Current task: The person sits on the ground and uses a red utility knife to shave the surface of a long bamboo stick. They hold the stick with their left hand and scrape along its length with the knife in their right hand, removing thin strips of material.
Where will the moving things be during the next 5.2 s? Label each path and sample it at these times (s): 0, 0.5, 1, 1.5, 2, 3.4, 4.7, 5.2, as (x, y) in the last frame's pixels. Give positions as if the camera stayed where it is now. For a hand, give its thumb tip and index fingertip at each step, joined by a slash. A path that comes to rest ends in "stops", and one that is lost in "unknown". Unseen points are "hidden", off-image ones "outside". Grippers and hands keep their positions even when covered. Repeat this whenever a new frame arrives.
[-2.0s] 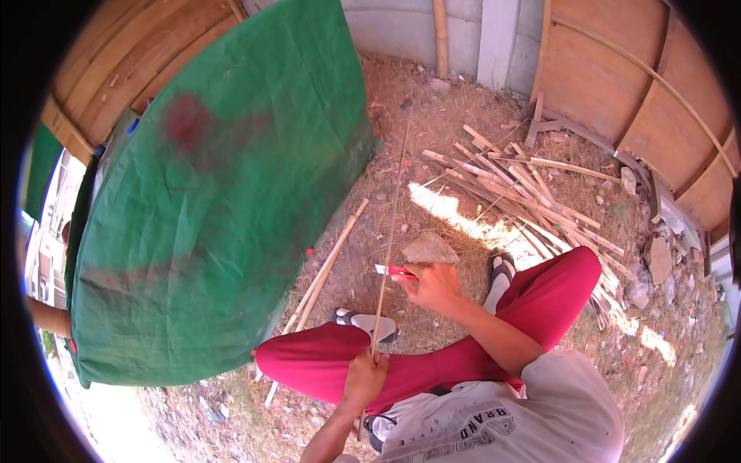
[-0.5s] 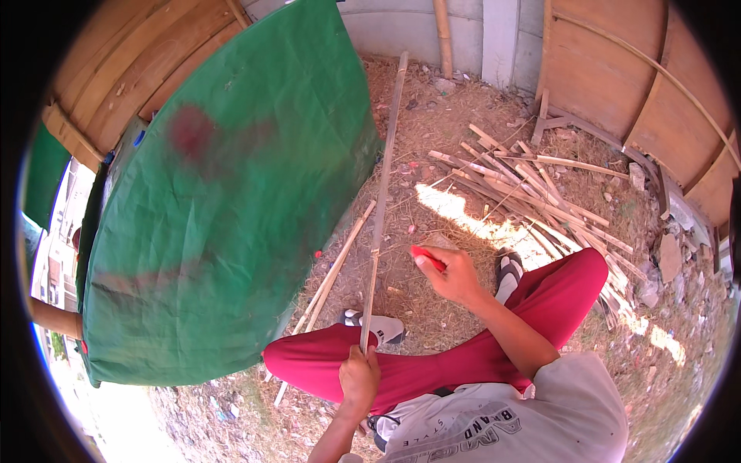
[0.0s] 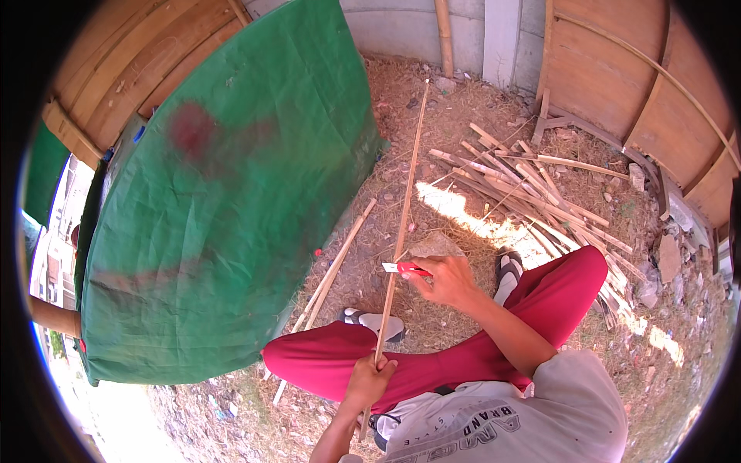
long flat bamboo stick: (398, 252) (395, 262) (397, 252) (395, 258) (408, 265) (381, 302) (391, 256) (406, 272)
red utility knife: (410, 269) (408, 267) (424, 262) (411, 274) (433, 248) (496, 174) (410, 276) (425, 259)
left hand: (394, 362)/(376, 373) (389, 364)/(379, 374) (385, 361)/(373, 372) (385, 365)/(376, 373) (391, 375)/(380, 383) (345, 429)/(341, 433) (381, 372)/(374, 379) (388, 391)/(379, 397)
right hand: (407, 277)/(412, 264) (410, 267)/(420, 255) (416, 266)/(417, 256) (408, 281)/(416, 270) (426, 251)/(434, 245) (491, 177)/(507, 181) (406, 286)/(413, 273) (420, 270)/(428, 266)

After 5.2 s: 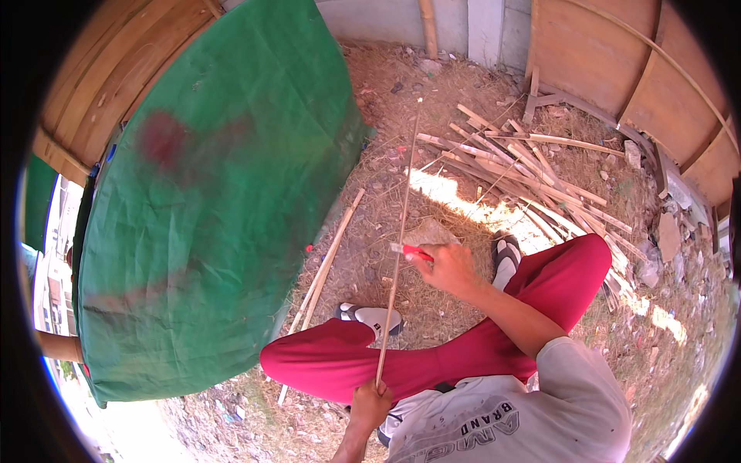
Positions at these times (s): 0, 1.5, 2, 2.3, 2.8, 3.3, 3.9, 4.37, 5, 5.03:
long flat bamboo stick: (397, 266) (381, 259) (402, 249) (408, 246) (413, 233) (418, 231) (400, 238) (398, 241) (396, 269) (398, 275)
red utility knife: (416, 252) (438, 230) (430, 245) (432, 241) (436, 231) (442, 226) (420, 242) (413, 253) (418, 238) (424, 234)
left hand: (388, 390)/(380, 396) (386, 394)/(366, 396) (403, 377)/(379, 375) (404, 374)/(380, 371) (387, 363)/(377, 363) (402, 343)/(400, 349) (399, 347)/(379, 361) (393, 352)/(380, 362) (385, 393)/(376, 398) (384, 396)/(375, 401)
right hand: (411, 265)/(420, 259) (432, 231)/(438, 238) (415, 247)/(412, 252) (417, 240)/(413, 252) (417, 229)/(416, 234) (425, 220)/(425, 227) (419, 248)/(423, 239) (413, 259)/(421, 249) (415, 242)/(421, 237) (418, 240)/(424, 235)

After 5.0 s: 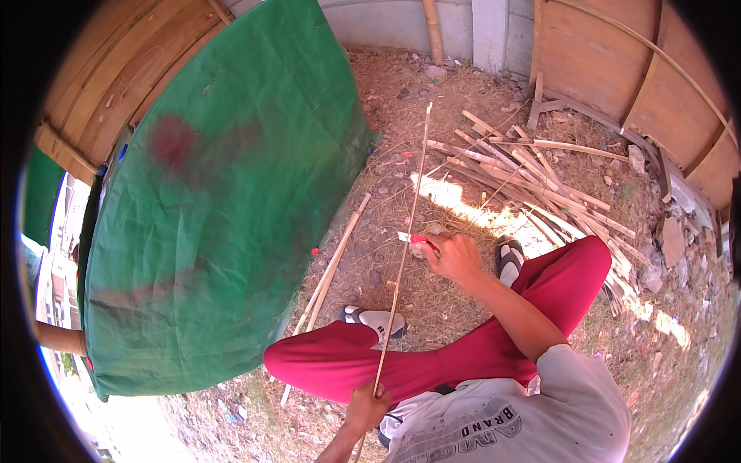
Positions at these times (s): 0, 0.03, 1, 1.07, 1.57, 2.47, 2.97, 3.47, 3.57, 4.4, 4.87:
long flat bamboo stick: (401, 272) (402, 277) (404, 309) (404, 309) (395, 328) (396, 278) (383, 252) (393, 249) (395, 250) (398, 281) (399, 300)
red utility knife: (423, 241) (428, 237) (455, 204) (456, 204) (465, 203) (428, 246) (411, 275) (406, 276) (406, 275) (420, 252) (435, 228)
left hand: (386, 394)/(377, 398) (386, 397)/(376, 401) (354, 442)/(349, 445) (347, 445)/(343, 447) (325, 457)/(321, 457) (368, 407)/(361, 412) (386, 381)/(377, 387) (391, 377)/(382, 383) (392, 379)/(383, 385) (384, 407)/(374, 410) (365, 434)/(359, 436)
right hand: (420, 245)/(426, 240) (422, 243)/(429, 239) (452, 207)/(461, 209) (453, 206)/(463, 209) (466, 202)/(476, 210) (423, 251)/(422, 241) (407, 282)/(410, 270) (404, 284)/(410, 271) (405, 281)/(410, 268) (417, 258)/(423, 248) (431, 233)/(438, 229)

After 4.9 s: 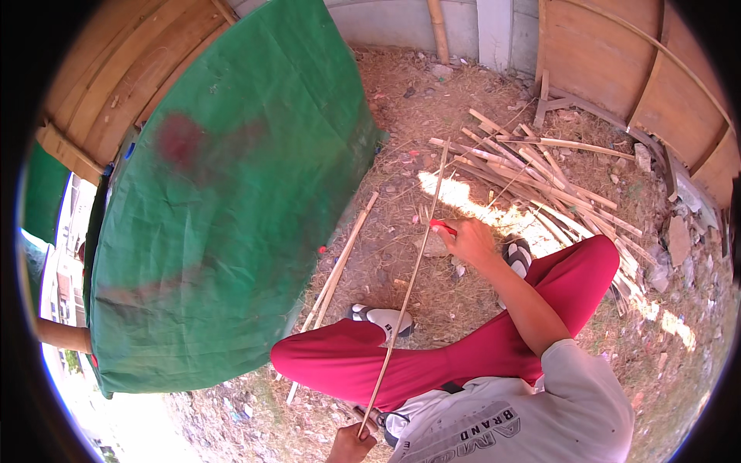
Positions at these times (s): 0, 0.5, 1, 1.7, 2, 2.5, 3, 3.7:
long flat bamboo stick: (406, 299) (408, 323) (397, 330) (394, 252) (391, 246) (398, 252) (395, 266) (401, 298)
red utility knife: (442, 227) (462, 209) (487, 201) (415, 271) (413, 273) (411, 275) (406, 282) (425, 241)
left hand: (371, 433)/(365, 434) (355, 458)/(351, 461) outside (403, 381)/(393, 387) (403, 375)/(394, 382) (397, 378)/(390, 383) (399, 395)/(390, 398) (380, 433)/(379, 434)
right hand: (439, 232)/(446, 227) (457, 211)/(465, 208) (479, 200)/(489, 207) (413, 280)/(415, 268) (409, 283)/(412, 272) (409, 285)/(415, 272) (410, 280)/(417, 268) (421, 246)/(428, 239)

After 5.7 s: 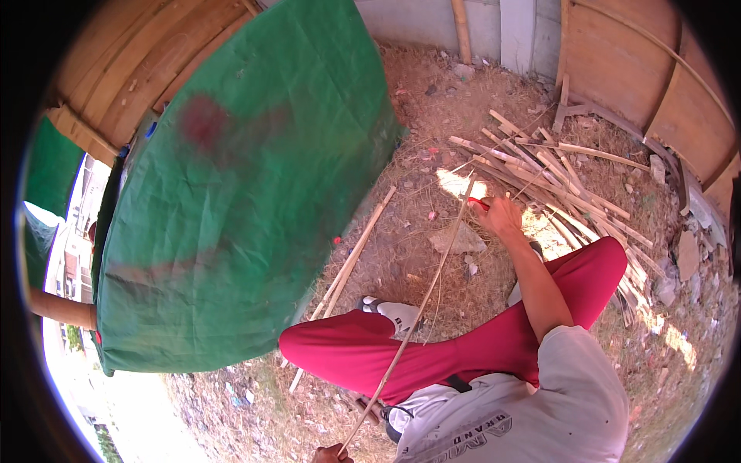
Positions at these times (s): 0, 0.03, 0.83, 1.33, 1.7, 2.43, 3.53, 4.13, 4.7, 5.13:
long flat bamboo stick: (417, 319) (417, 319) (420, 332) (384, 316) (406, 302) (422, 244) (439, 239) (445, 230) (443, 232) (428, 238)
red utility knife: (478, 204) (479, 203) (499, 195) (491, 197) (484, 198) (471, 210) (477, 207) (478, 209) (482, 206) (444, 246)
left hand: (347, 454)/(345, 456) (345, 453)/(344, 455) outside/(336, 462) (333, 451)/(325, 441) (337, 422)/(333, 422) (354, 375)/(354, 380) (395, 362)/(367, 353) (404, 318)/(381, 300) (391, 305)/(408, 319) (398, 318)/(397, 326)
right hand: (472, 205)/(483, 206) (472, 205)/(483, 206) (495, 194)/(508, 198) (505, 234)/(512, 228) (477, 194)/(478, 205) (455, 203)/(450, 216) (458, 202)/(456, 201) (460, 202)/(456, 199) (462, 198)/(458, 195) (441, 250)/(444, 239)

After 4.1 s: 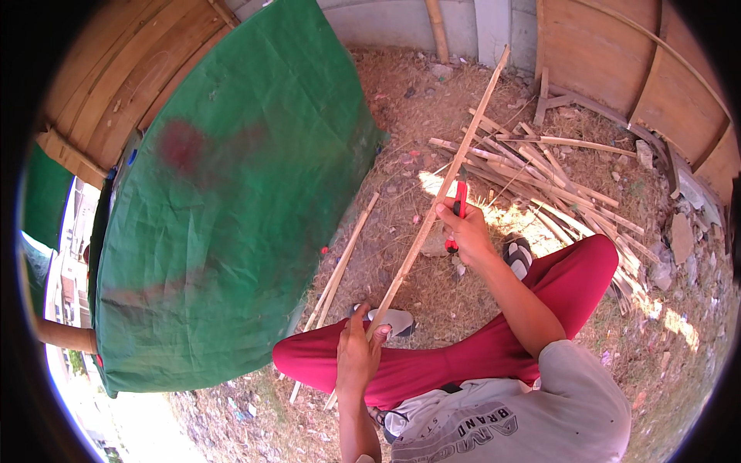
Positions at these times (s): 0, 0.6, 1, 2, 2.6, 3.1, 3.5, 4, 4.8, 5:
long flat bamboo stick: (424, 236) (423, 238) (409, 245) (400, 254) (410, 275) (402, 294) (400, 312) (402, 321) (403, 312) (399, 320)
red utility knife: (457, 212) (461, 209) (424, 253) (411, 277) (438, 233) (441, 221) (456, 197) (476, 187) (470, 192) (461, 198)
left hand: (389, 326)/(366, 310) (376, 314)/(395, 326) (385, 326)/(386, 333) (384, 333)/(384, 341) (384, 356)/(388, 365) (364, 388)/(366, 396) (356, 410)/(357, 405) (343, 429)/(346, 426) (346, 425)/(348, 428) (345, 434)/(345, 436)
right hand: (438, 207)/(434, 204) (440, 202)/(437, 199) (421, 257)/(423, 245) (410, 287)/(417, 273) (434, 238)/(440, 234) (438, 222)/(442, 219) (452, 198)/(460, 198) (472, 186)/(483, 193) (465, 191)/(470, 193) (456, 197)/(460, 196)

